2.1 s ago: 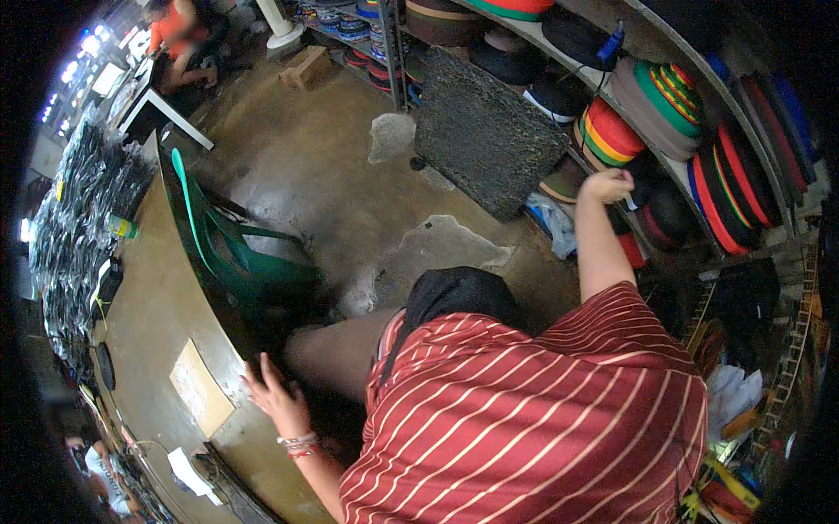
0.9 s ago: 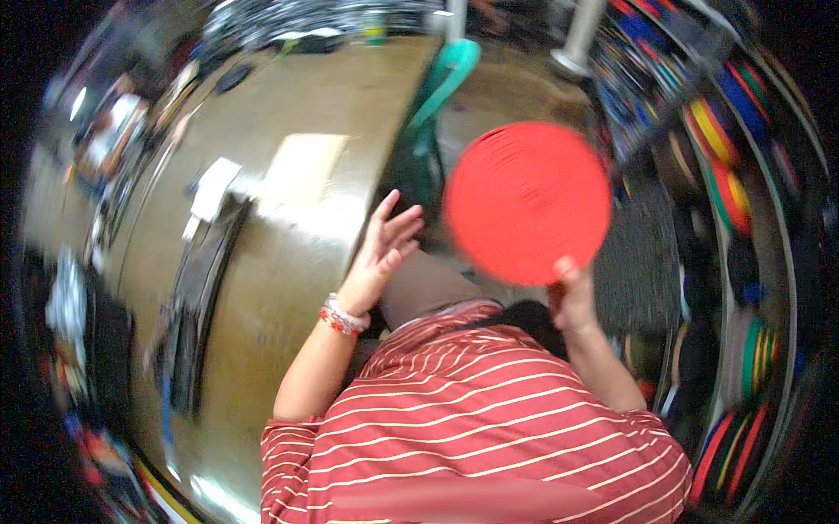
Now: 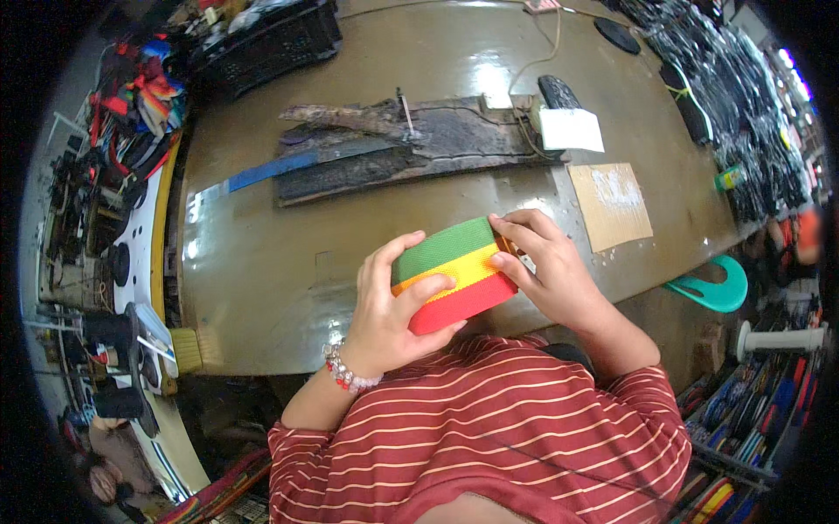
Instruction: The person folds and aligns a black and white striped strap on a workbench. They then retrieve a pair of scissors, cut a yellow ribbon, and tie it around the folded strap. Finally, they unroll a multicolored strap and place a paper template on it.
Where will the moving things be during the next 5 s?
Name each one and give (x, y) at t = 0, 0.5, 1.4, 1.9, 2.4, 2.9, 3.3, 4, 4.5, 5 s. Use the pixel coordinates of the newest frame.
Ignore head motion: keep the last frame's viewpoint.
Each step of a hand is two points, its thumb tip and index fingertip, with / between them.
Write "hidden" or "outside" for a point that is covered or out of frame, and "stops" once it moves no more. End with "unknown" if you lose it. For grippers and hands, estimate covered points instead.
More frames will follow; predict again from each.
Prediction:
red, yellow and green strap roll: (452, 275) (466, 274) (459, 275) (462, 278) (400, 273) (647, 138) (682, 105) (646, 91) (657, 78) (654, 81)
left hand: (454, 322)/(448, 281) (471, 317)/(468, 278) (466, 322)/(463, 282) (462, 326)/(458, 281) (300, 267)/(331, 240) (571, 242)/(566, 224) (310, 286)/(286, 241) (246, 318)/(244, 306) (222, 303)/(221, 296) (225, 282)/(225, 271)
right hand: (496, 258)/(497, 227) (503, 249)/(489, 216) (513, 265)/(514, 258) (540, 87)/(546, 83) (458, 292)/(450, 215) (679, 158)/(669, 163) (611, 194)/(607, 159) (622, 133)/(625, 105) (648, 95)/(667, 72) (680, 158)/(682, 152)

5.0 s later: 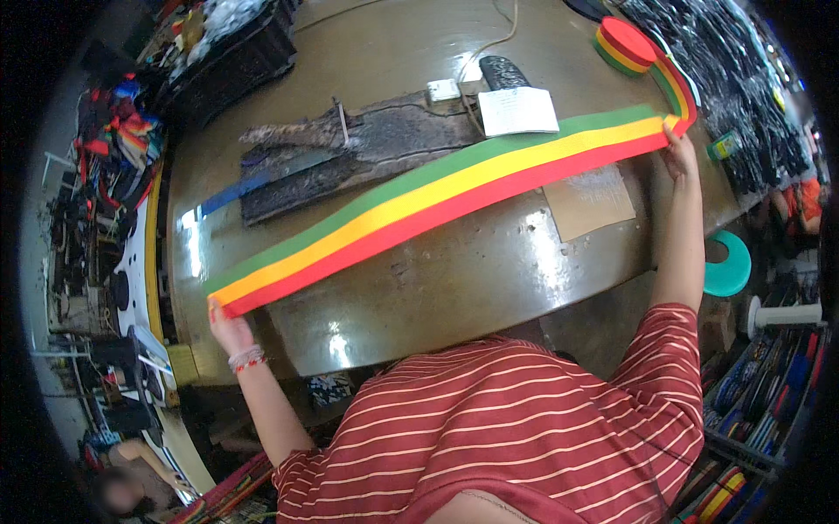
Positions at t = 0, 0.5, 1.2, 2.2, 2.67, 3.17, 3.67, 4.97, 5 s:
dark wooden cutting jig with blue blade: (367, 151) (372, 146) (378, 79) stops
teal plastic chair: (725, 263) (725, 263) (725, 263) (666, 349) (679, 346) stops
left hand: (211, 299)/(211, 288) (258, 227)/(238, 214) (268, 148)/(242, 137) (374, 206)/(361, 171) (383, 207)/(383, 176) (382, 212)/(382, 183) (300, 227)/(295, 205) (436, 245)/(446, 211) (428, 243)/(438, 210)
right hand: (663, 129)/(666, 122) (520, 158)/(535, 140) (526, 102)/(544, 78) (673, 403)/(675, 399) (659, 282)/(665, 286) (603, 293)/(620, 317) (623, 277)/(643, 285) (493, 170)/(491, 152) (509, 164)/(505, 145)

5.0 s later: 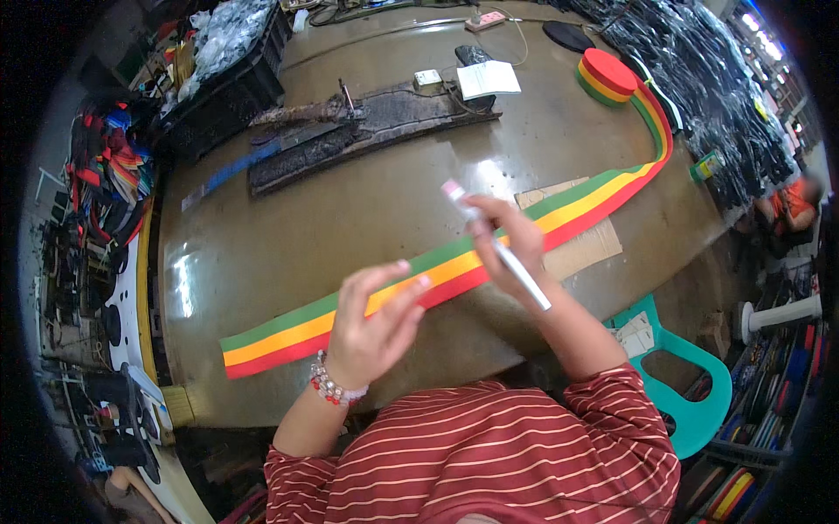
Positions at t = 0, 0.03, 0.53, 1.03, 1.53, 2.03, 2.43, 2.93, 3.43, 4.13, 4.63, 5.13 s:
red, yellow and green strap roll: (606, 77) (606, 77) (616, 93) (643, 106) (647, 109) (646, 116) (560, 217) (569, 82) (569, 82) (581, 82) (519, 92) (535, 88)
white marking pen with pink tip: (498, 246) (515, 246) (584, 213) (606, 361) (617, 368) (600, 371) (574, 346) (450, 238) (453, 222) (584, 156) (348, 308) (332, 312)
white paper template with handwriting: (634, 335) (634, 335) (634, 335) (634, 335) (634, 335) (627, 340) (716, 328) (371, 262) (326, 305) (326, 305) (378, 283) (364, 294)
white paper template with handwriting: hidden hidden hidden (629, 341) (636, 342) (612, 316) (612, 316) hidden hidden hidden hidden hidden
left hand: (416, 306)/(425, 276) (409, 303)/(417, 272) (393, 299)/(393, 263) (385, 289)/(387, 254) (382, 290)/(384, 256) (385, 293)/(388, 258) (404, 297)/(404, 261) (265, 291)/(296, 270) (243, 343)/(226, 331) (290, 319)/(282, 307) (295, 327)/(287, 319) (290, 325)/(288, 314)
right hand: (472, 226)/(469, 208) (488, 218)/(483, 200) (572, 219)/(584, 193) (598, 346)/(617, 364) (612, 352)/(615, 357) (595, 356)/(604, 373) (701, 340)/(704, 336) (427, 240)/(421, 229) (448, 231)/(440, 214) (566, 160)/(574, 158) (344, 333)/(327, 311) (326, 334)/(313, 313)

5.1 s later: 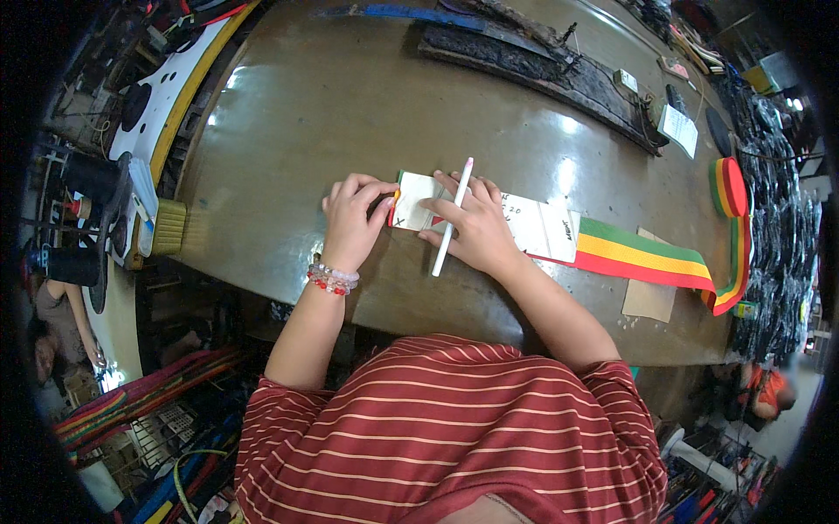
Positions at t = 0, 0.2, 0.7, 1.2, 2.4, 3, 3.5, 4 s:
white marking pen with pink tip: (452, 217) (450, 216) (476, 223) (614, 231) (639, 112) (663, 176) (677, 183) (644, 187)
white paper template with handwriting: (485, 219) (484, 219) (487, 218) (514, 222) stops
left hand: (389, 202)/(392, 190) (386, 201)/(390, 190) (411, 251)/(427, 230) (474, 205)/(479, 198) (626, 166)/(618, 141) (609, 200)/(606, 187) (594, 207)/(593, 198) (619, 200)/(624, 169)
right hand: (429, 236)/(429, 206) (426, 235)/(427, 205) (454, 244)/(459, 212) (618, 204)/(589, 229) (597, 194)/(607, 185) (665, 159)/(644, 153) (680, 170)/(661, 163) (657, 175)/(639, 160)

